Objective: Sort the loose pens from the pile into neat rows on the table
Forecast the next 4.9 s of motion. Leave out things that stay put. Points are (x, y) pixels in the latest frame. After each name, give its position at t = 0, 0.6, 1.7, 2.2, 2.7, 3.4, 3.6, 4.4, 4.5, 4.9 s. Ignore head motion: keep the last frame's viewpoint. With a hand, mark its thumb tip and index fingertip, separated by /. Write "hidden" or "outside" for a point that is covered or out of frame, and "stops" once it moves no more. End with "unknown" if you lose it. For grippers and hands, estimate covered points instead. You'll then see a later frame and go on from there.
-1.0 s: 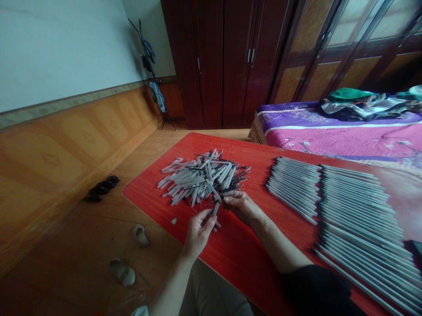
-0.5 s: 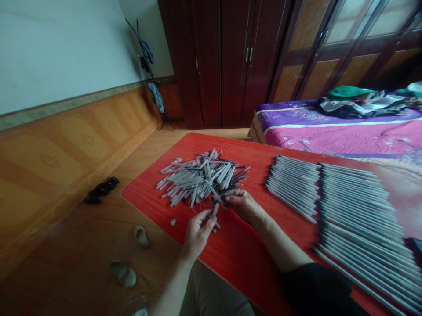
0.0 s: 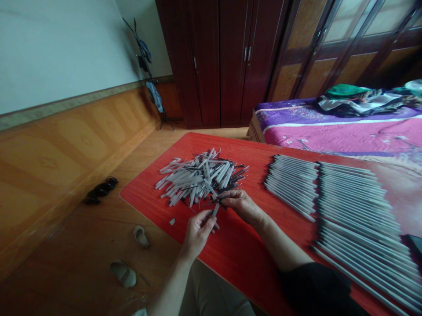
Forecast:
right hand: (221, 201)/(217, 198) (223, 204)/(218, 201) (221, 205)/(215, 203) (221, 204)/(219, 206) (221, 205)/(221, 207) (219, 204)/(218, 206) (216, 202)/(215, 204) (218, 202)/(215, 204) (218, 202)/(215, 204) (218, 202)/(217, 209)

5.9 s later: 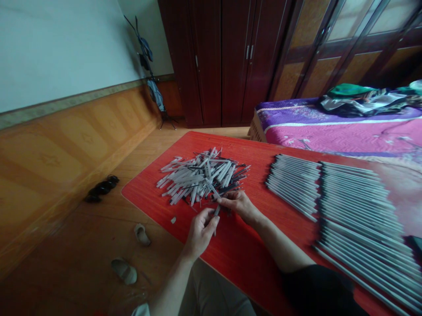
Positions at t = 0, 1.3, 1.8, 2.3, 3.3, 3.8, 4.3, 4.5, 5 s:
translucent gray pen with black tip: (217, 212) (216, 212) (216, 212) (216, 211) (213, 210) hidden hidden hidden (209, 231)
right hand: (218, 198)/(220, 205) (219, 198)/(219, 202) (219, 198)/(218, 201) (219, 199)/(220, 203) (216, 197)/(221, 203) (167, 200)/(167, 199) (167, 196)/(167, 197) (171, 194)/(171, 194) (215, 193)/(214, 195)

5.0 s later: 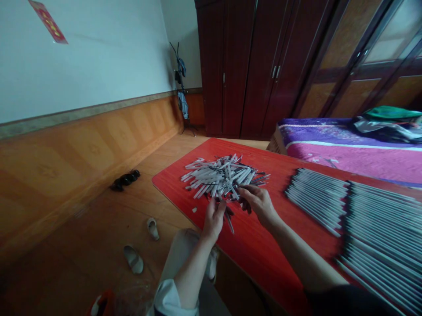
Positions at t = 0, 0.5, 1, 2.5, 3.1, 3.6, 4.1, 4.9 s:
translucent gray pen with black tip: (229, 221) (226, 204) (226, 206) (231, 209) (304, 264) (383, 305) (384, 304) (386, 301)
left hand: (224, 199)/(225, 201) (213, 192)/(212, 193) (214, 194)/(214, 196) (220, 196)/(219, 194) (234, 207)/(233, 202) (235, 209)/(232, 203) (229, 205)/(229, 201) (224, 203)/(224, 194)
right hand: (239, 188)/(236, 191) (239, 214)/(235, 221) (237, 216)/(232, 219) (239, 217)/(234, 220) (347, 298)/(333, 284) outside unknown

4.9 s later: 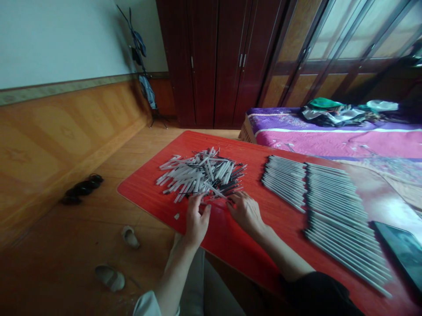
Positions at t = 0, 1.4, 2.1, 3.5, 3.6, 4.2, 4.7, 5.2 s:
translucent gray pen barrel: (216, 191) (237, 182) (221, 199) (218, 200) (219, 199) (218, 200) (221, 203) (200, 201)
thin black pen refill: hidden (226, 206) (226, 200) (238, 191) (239, 190) (240, 191) (230, 199) hidden
left hand: (209, 205)/(207, 194) (213, 206)/(215, 203) (215, 205)/(220, 197) (215, 205)/(218, 200) (215, 206)/(218, 200) (214, 205)/(216, 198) (216, 207)/(219, 200) (202, 201)/(203, 197)
right hand: (228, 201)/(228, 203) (242, 194)/(239, 194) (233, 201)/(229, 198) (255, 185)/(252, 186) (256, 184)/(253, 186) (256, 184)/(254, 186) (242, 192)/(238, 195) (227, 199)/(223, 198)

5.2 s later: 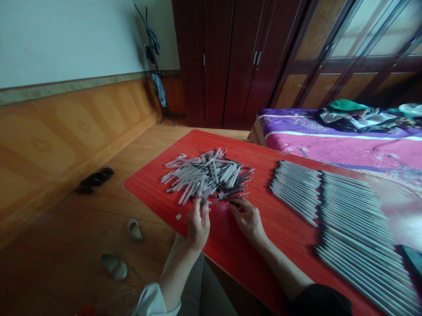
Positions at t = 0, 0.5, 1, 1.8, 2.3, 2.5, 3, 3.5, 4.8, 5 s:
translucent gray pen barrel: (203, 204) (203, 204) (204, 201) (207, 200) (208, 201) (208, 201) (209, 202) (212, 201) (219, 213) (220, 213)
left hand: (205, 204)/(206, 199) (207, 204)/(208, 198) (206, 203)/(207, 197) (209, 203)/(210, 197) (210, 204)/(211, 200) (210, 204)/(212, 198) (211, 205)/(213, 198) (213, 205)/(216, 198) (216, 215)/(223, 213) (216, 216)/(222, 213)
right hand: (231, 204)/(227, 202) (217, 195)/(221, 198) (224, 176)/(223, 176) (219, 184)/(217, 183) (220, 186)/(217, 185) (220, 188)/(217, 188) (220, 190)/(216, 189) (222, 192)/(217, 191) (228, 213)/(225, 212) (228, 213)/(225, 213)

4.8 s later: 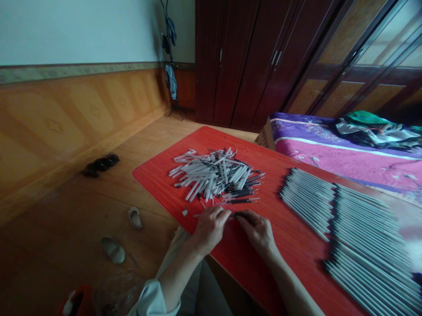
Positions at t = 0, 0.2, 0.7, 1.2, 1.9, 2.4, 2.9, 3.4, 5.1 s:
right hand: (238, 216)/(234, 215) (238, 217)/(234, 215) (237, 217)/(233, 217) (236, 216)/(234, 215) (236, 216)/(234, 217) (237, 216)/(236, 224) (236, 218)/(234, 221) (235, 218)/(235, 223) (223, 194)/(223, 196)

